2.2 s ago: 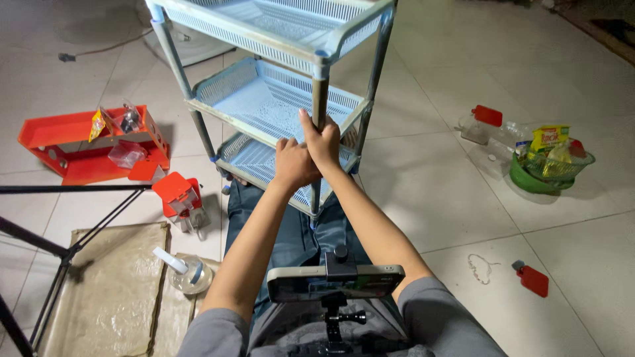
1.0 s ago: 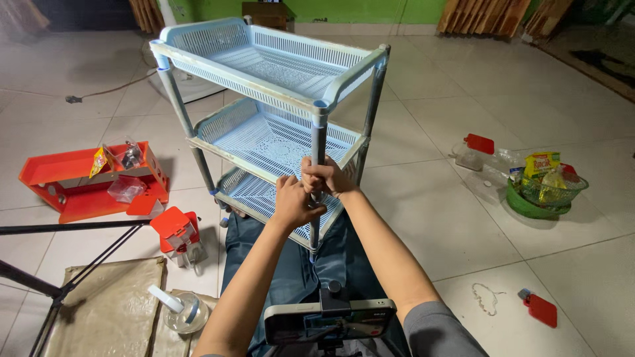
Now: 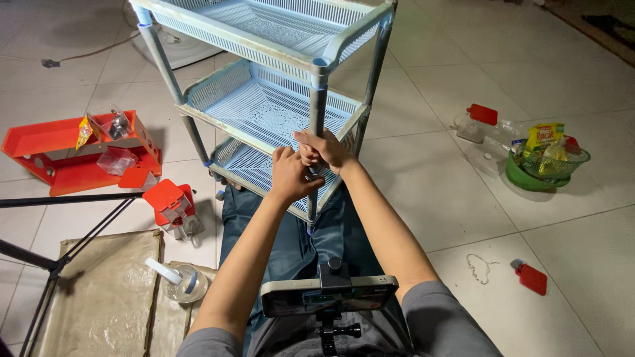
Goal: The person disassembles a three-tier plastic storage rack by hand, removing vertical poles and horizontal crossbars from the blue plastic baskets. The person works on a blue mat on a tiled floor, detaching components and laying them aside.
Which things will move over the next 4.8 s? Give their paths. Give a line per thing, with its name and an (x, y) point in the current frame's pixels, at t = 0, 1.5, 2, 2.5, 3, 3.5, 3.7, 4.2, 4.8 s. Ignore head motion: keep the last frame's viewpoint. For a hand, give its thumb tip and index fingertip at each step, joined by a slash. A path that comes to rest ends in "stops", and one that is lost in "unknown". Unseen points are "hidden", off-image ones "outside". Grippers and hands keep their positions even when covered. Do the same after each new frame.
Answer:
grey pole with blue tip: (316, 124) (309, 125) (312, 124) (315, 125) (317, 125) (314, 126) (316, 126) (321, 119) (335, 101)
left hand: (322, 182)/(312, 165) (320, 180)/(308, 166) (321, 180)/(308, 166) (321, 176)/(313, 158) (321, 183)/(316, 162) (320, 168)/(312, 150) (321, 171)/(312, 156) (321, 183)/(315, 164) (321, 162)/(317, 142)
right hand: (296, 134)/(313, 149) (348, 314)/(346, 305) (338, 291)/(332, 279) (294, 140)/(305, 128) (297, 138)/(315, 147) (297, 148)/(310, 137) (294, 140)/(308, 138) (299, 131)/(316, 146) (322, 96)/(330, 120)

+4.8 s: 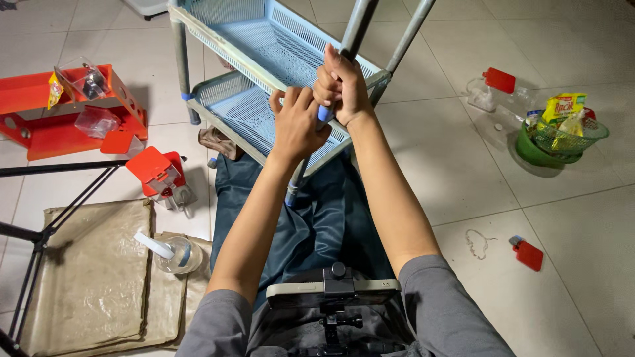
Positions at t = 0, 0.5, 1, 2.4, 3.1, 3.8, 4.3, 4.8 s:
blue three-tier plastic rack: (283, 69) (214, 69) (293, 123) (282, 123) (286, 125) (285, 113) (283, 104) (281, 90)
grey pole with blue tip: (347, 52) (346, 36) (368, 122) (346, 106) (346, 105) (346, 108) (348, 110) (341, 98)
left hand: (326, 125)/(323, 101) (288, 79)/(291, 56) (302, 137)/(314, 118) (299, 125)/(282, 88) (295, 128)/(285, 89) (298, 127)/(284, 86) (300, 127)/(283, 86) (324, 128)/(327, 91)
right hand: (334, 44)/(340, 76) outside/(358, 28) (371, 104)/(359, 121) (341, 106)/(345, 104) (349, 116)/(357, 105) (329, 111)/(333, 104) (330, 93)/(346, 108) (369, 111)/(395, 96)

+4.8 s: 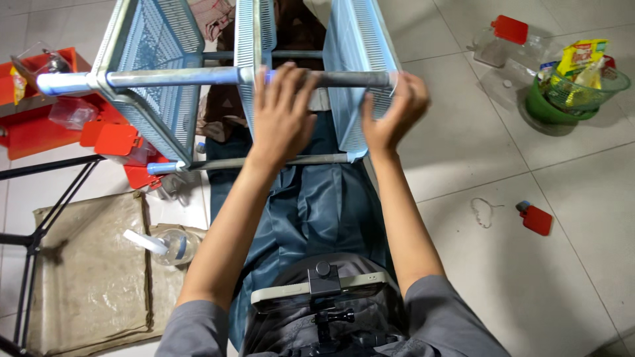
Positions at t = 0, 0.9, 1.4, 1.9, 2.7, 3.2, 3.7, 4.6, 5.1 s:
blue three-tier plastic rack: (256, 74) (261, 78) (261, 74) (257, 84) (259, 95) stops
grey pole with blue tip: (327, 78) (341, 93) (332, 90) (331, 93) (333, 95) (333, 98) (333, 102) (335, 95) (333, 103)
left hand: (311, 115)/(310, 72) (354, 112)/(344, 107) (326, 104)/(300, 81) (314, 108)/(290, 94) (321, 94)/(321, 78) (337, 111)/(311, 103) (330, 112)/(309, 110) (333, 108)/(302, 113) (318, 117)/(298, 104)
right hand: (362, 92)/(391, 73) (362, 96)/(384, 98) (373, 95)/(394, 89) (368, 98)/(388, 90) stops

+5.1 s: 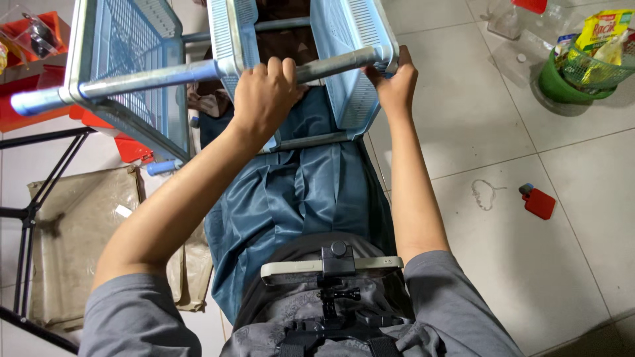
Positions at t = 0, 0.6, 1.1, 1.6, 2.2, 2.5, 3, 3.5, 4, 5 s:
blue three-tier plastic rack: (238, 64) (242, 67) (243, 87) (213, 108) (234, 106) (229, 111) (215, 117) (217, 119) (219, 109) (281, 77)
grey pole with blue tip: (310, 70) (318, 136) (272, 126) (344, 137) (436, 173) (446, 165) stops
left hand: (305, 88)/(282, 73) (314, 135)/(293, 165) (274, 146)/(267, 137) (324, 166)/(326, 137) (312, 154)/(308, 126) (310, 147)/(305, 125) (305, 138)/(295, 133) (308, 150)/(302, 147) (289, 177)/(291, 161) (296, 146)/(255, 110)
right hand: (360, 64)/(381, 55) (365, 59)/(382, 48) (363, 82)/(405, 68) (371, 130)/(363, 129) (443, 189)/(432, 184) (421, 176)/(414, 173) (326, 136)/(331, 132) (332, 133)/(329, 129) (345, 135)/(343, 131) (367, 140)/(359, 138)

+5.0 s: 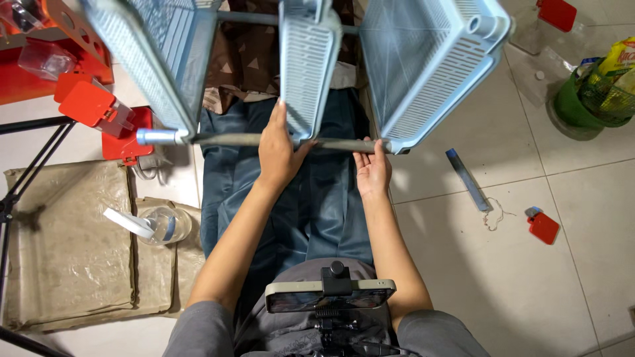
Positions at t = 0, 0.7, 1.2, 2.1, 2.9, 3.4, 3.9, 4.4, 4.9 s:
blue three-tier plastic rack: (306, 69) (340, 49) (351, 42) (326, 62) (354, 80) (331, 88) (331, 83) (340, 80) (346, 65)
left hand: (313, 142)/(279, 102) (306, 136)/(279, 123) (315, 138)/(295, 122) (289, 138)/(267, 118) (308, 161)/(300, 141) (301, 158)/(284, 146) (258, 144)/(249, 128) (202, 145)/(193, 119) (219, 146)/(210, 138)
right hand: (382, 142)/(373, 139) (419, 135)/(414, 127) (377, 124)/(365, 121) (364, 115)/(354, 119) (387, 142)/(379, 142) (375, 126)/(365, 126) (320, 154)/(319, 150) (272, 150)/(280, 132) (273, 148)/(279, 137)

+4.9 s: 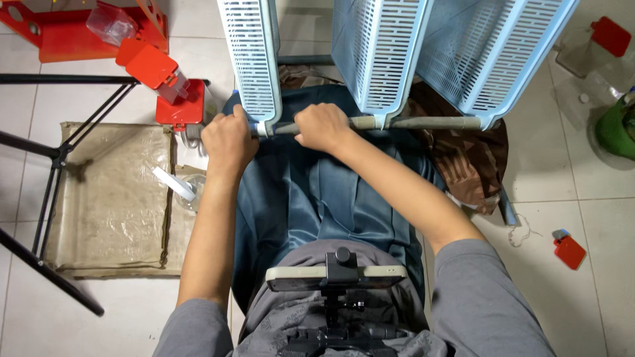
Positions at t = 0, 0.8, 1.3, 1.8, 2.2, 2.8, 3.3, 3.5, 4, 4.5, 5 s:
blue three-tier plastic rack: (382, 58) (382, 64) (380, 64) (380, 60) (381, 81) (389, 90) (389, 91) (389, 92) (382, 75) (383, 59) (384, 54)
left hand: (248, 131)/(241, 122) (249, 125)/(244, 117) (247, 140)/(228, 116) (258, 150)/(228, 139) (267, 140)/(267, 127) (264, 144)/(269, 125) (266, 144)/(272, 128) (270, 145)/(272, 131) (290, 144)/(273, 134) (280, 137)/(270, 133) (271, 138)/(261, 135)
right hand: (300, 137)/(307, 127) (318, 124)/(324, 113) (306, 147)/(316, 130) (312, 139)/(317, 127) (310, 132)/(319, 130) (315, 140)/(325, 130) (311, 147)/(329, 133) (311, 137)/(314, 127) (304, 148)/(314, 131) (306, 138)/(308, 127) (307, 140)/(309, 128)

